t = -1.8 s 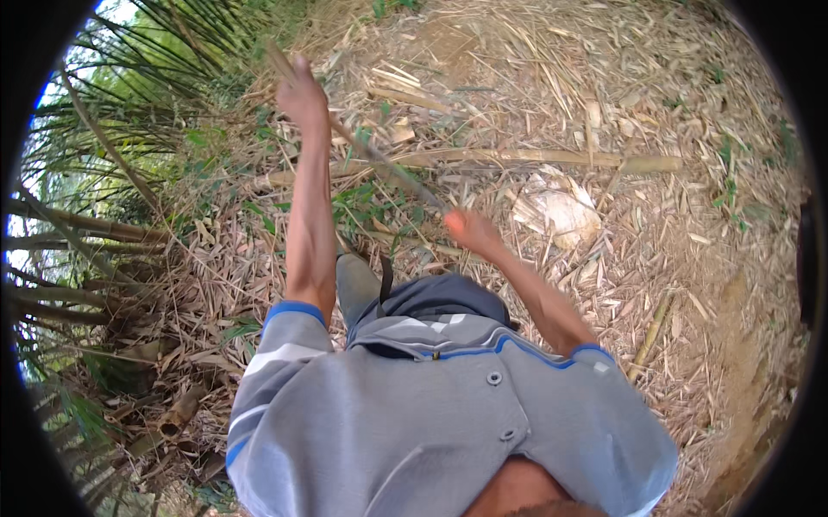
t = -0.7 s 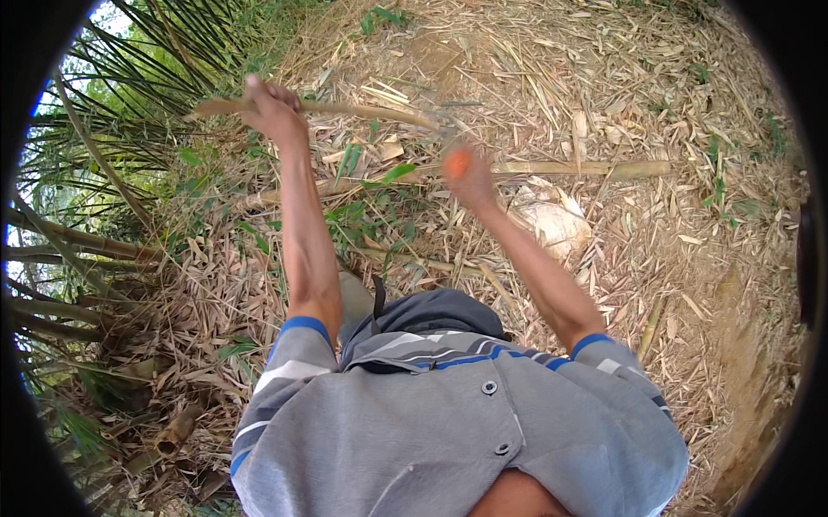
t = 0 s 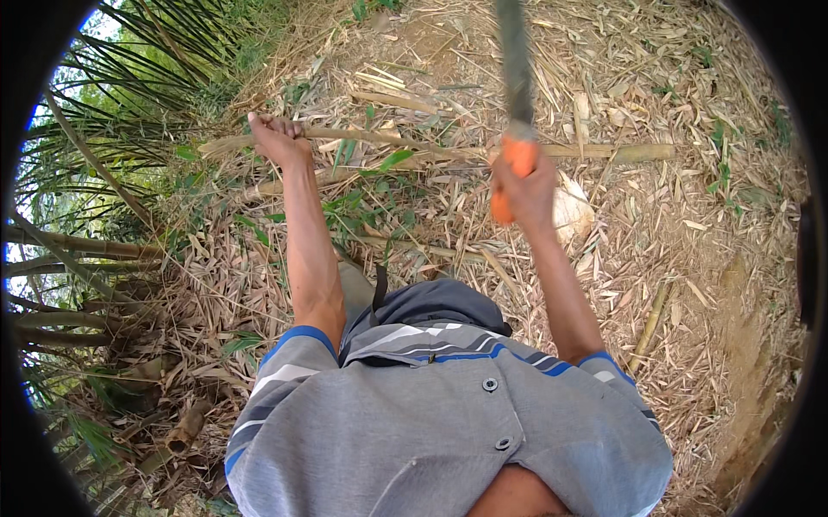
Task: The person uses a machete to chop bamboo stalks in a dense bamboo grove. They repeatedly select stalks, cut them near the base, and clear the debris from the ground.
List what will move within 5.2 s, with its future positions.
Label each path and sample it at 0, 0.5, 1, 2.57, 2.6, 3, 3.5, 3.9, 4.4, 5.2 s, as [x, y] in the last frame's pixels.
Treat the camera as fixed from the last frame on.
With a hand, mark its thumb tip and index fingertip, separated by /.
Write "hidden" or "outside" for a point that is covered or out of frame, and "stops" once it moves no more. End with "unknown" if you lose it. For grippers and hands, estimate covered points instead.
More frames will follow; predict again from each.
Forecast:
machete with orange handle: [517, 110] [472, 194] [487, 196] [551, 164] [547, 165] [469, 172] [486, 198] [478, 243] [438, 287] [426, 309]
thin bamboo stick: [356, 136] [373, 131] [396, 125] [432, 204] [435, 204] [441, 211] [396, 187] [371, 107] hidden hidden
left hand: [247, 117]/[265, 124] [316, 53]/[330, 65] [286, 31]/[312, 37] [380, 148]/[390, 148] [383, 138]/[393, 139] [436, 178]/[449, 176] [351, 181]/[362, 178] [361, 178]/[365, 183] [335, 186]/[332, 184] [362, 214]/[356, 199]
right hand: [493, 155]/[504, 148] [451, 233]/[459, 220] [499, 239]/[496, 232] [530, 197]/[532, 191] [529, 197]/[531, 191] [462, 210]/[467, 200] [480, 242]/[486, 233] [472, 277]/[481, 273] [438, 325]/[453, 318] [416, 340]/[432, 336]

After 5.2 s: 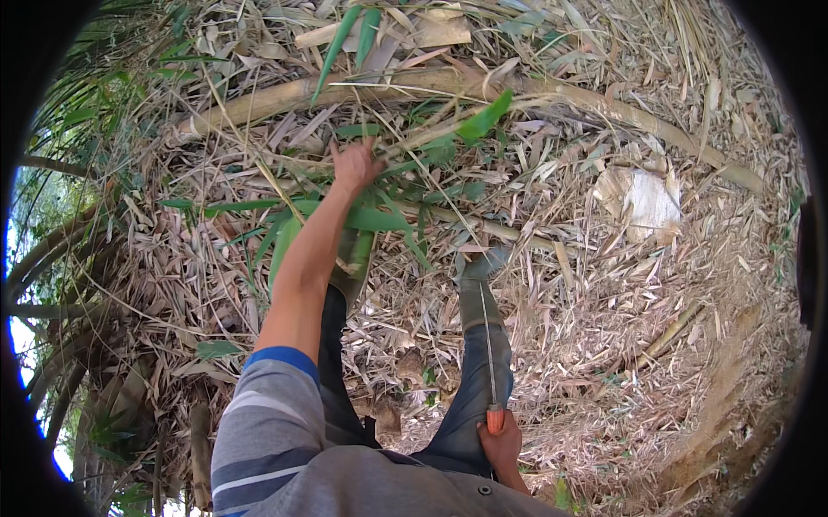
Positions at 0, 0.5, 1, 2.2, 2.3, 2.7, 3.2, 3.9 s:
machete with orange handle: [492, 368] [497, 362] [498, 371] [486, 369] [487, 369] [508, 377] [546, 379] [591, 383]
leafy bamboo branch: [362, 181] [393, 250] [382, 215] stops
thick yellowish bamboo stalk: [472, 222] [472, 222] [472, 222] [472, 222] [472, 222] [472, 222] [472, 222] [511, 289]
left hand: [382, 164]/[370, 135] [419, 265]/[417, 237] [320, 89]/[321, 84] [310, 109]/[312, 88] [308, 113]/[313, 91] [453, 164]/[459, 150] [467, 233]/[470, 216] [503, 289]/[505, 280]
right hand: [481, 425]/[498, 415] [492, 421]/[508, 411] [481, 426]/[497, 414] [472, 431]/[489, 420] [475, 429]/[491, 418] [496, 432]/[508, 424] [535, 418]/[542, 418] [562, 418]/[571, 413]

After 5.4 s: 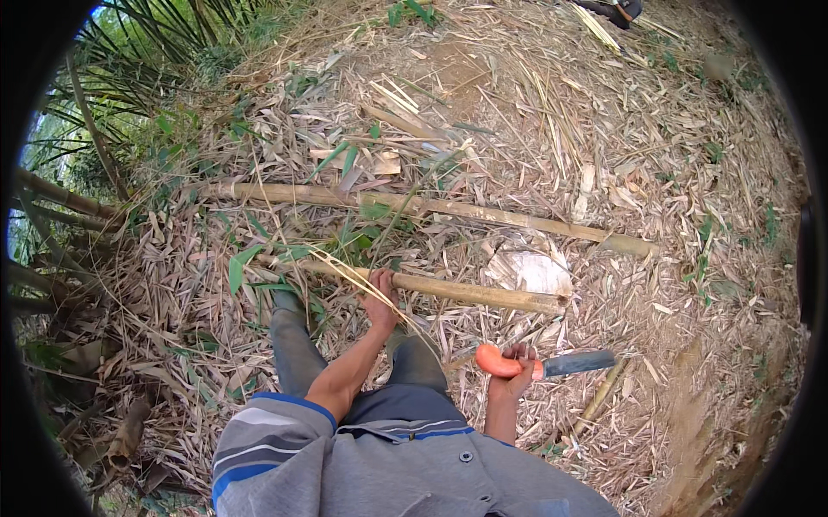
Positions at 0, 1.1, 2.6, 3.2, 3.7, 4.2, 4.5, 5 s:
machete with orange handle: [546, 367] [562, 185] hidden [247, 344] [88, 245] [277, 346] [304, 272] [388, 217]
thick yellowish bamboo stalk: [433, 287] [482, 241] [126, 394] [120, 397] [124, 423] [125, 408] [131, 359] [283, 121]
left hand: [393, 292]/[391, 274] [423, 284]/[399, 233] [78, 402]/[80, 409] [81, 415]/[87, 426] [96, 447]/[97, 432] [86, 398]/[91, 401] [102, 433]/[105, 419] [254, 302]/[258, 302]
right hand: [520, 360]/[529, 351] [522, 223]/[524, 172] unknown

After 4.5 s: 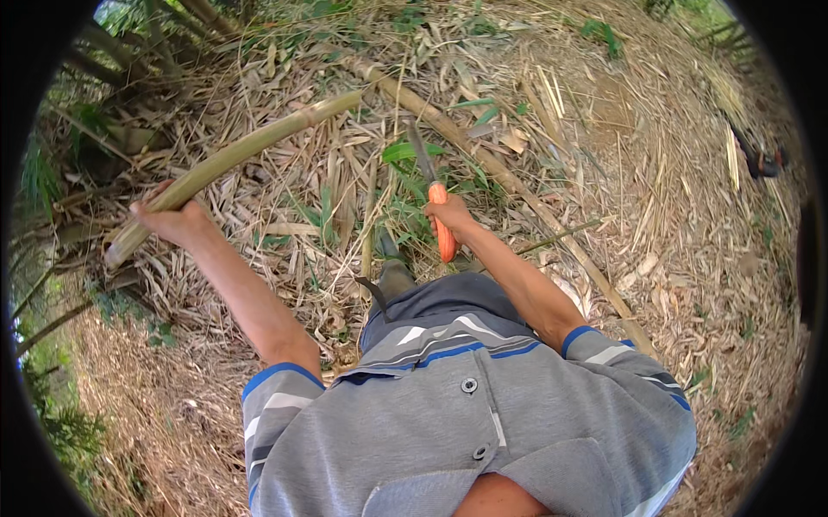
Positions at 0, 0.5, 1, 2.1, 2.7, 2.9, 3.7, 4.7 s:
machete with orange handle: [432, 184] [531, 194] [494, 225] [534, 176] hidden [523, 138] [578, 196] [598, 137]
thick yellowish bamboo stalk: [233, 155] [494, 62] [507, 65] stops
greenish bamboo section: [369, 233] [369, 233] [360, 234] [220, 236] [490, 17] outside [625, 79] [663, 208]
left hand: [136, 210]/[150, 197] [359, 176]/[361, 178] [373, 283]/[370, 288] [60, 302]/[78, 293] outside outside outside outside/[430, 9]
right hand: [427, 211]/[432, 210] [516, 222]/[520, 219] [492, 259]/[495, 253] [520, 228]/[526, 218] unknown

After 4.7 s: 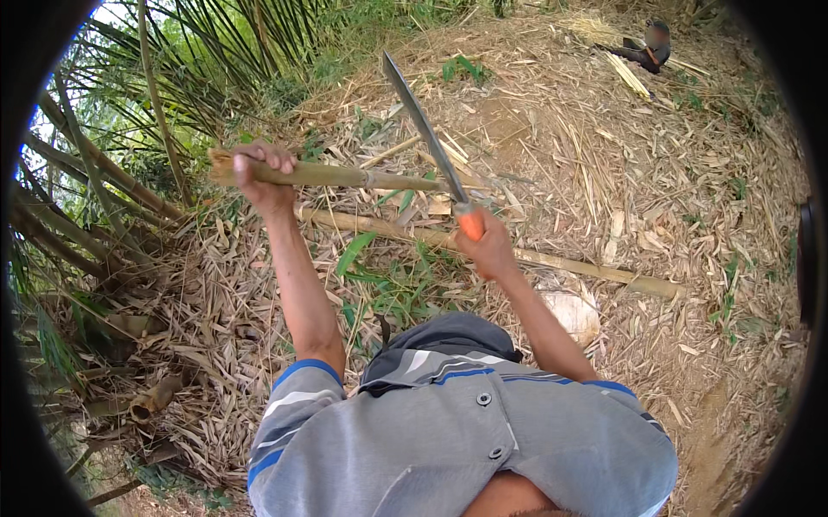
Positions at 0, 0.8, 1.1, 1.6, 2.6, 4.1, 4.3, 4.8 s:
machete with orange handle: [440, 158] [433, 261] [445, 277] [401, 210] [533, 375] hidden [599, 353] [621, 370]
greenish bamboo section: [336, 176] [315, 272] [387, 254] [346, 268] [358, 201] hidden hidden hidden
left hand: [242, 159]/[261, 160] [198, 230]/[216, 228] [364, 209]/[351, 212] [317, 245]/[320, 229] [295, 194]/[306, 199] [626, 358]/[643, 348] [560, 301]/[559, 292] [590, 289]/[587, 284]
right hand: [458, 240]/[462, 220] [445, 310]/[450, 295] [451, 309]/[461, 298] [396, 264]/[412, 253] [502, 392]/[511, 395] [602, 335]/[605, 326] [592, 367]/[595, 370] [611, 374]/[609, 380]

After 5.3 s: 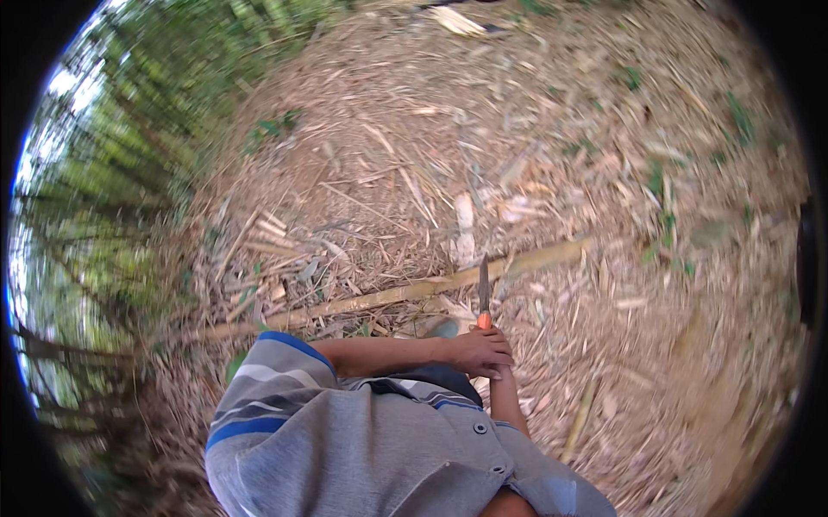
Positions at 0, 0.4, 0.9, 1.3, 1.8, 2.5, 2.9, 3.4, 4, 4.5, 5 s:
machete with orange handle: [484, 300] [516, 302] [484, 279] [429, 201] [388, 135] [346, 74] [343, 68] [330, 67] [294, 65] [305, 72] [277, 75]
left hand: [497, 375]/[514, 362] [390, 275]/[388, 259] [376, 262]/[376, 253] [308, 235]/[307, 231] [290, 209]/[294, 210] [257, 141]/[260, 144] [235, 142]/[239, 147] [245, 159]/[250, 162] [218, 164]/[222, 169] [224, 150]/[227, 152] [252, 111]/[255, 113]
right hand: [473, 331]/[475, 330] [508, 312]/[510, 315] [484, 293]/[489, 293] [430, 213]/[436, 214] [437, 194]/[451, 195] [347, 77]/[354, 78] [344, 70]/[350, 71] [329, 68]/[336, 70] [296, 67]/[304, 64] [308, 71]/[314, 69] [277, 77]/[281, 77]

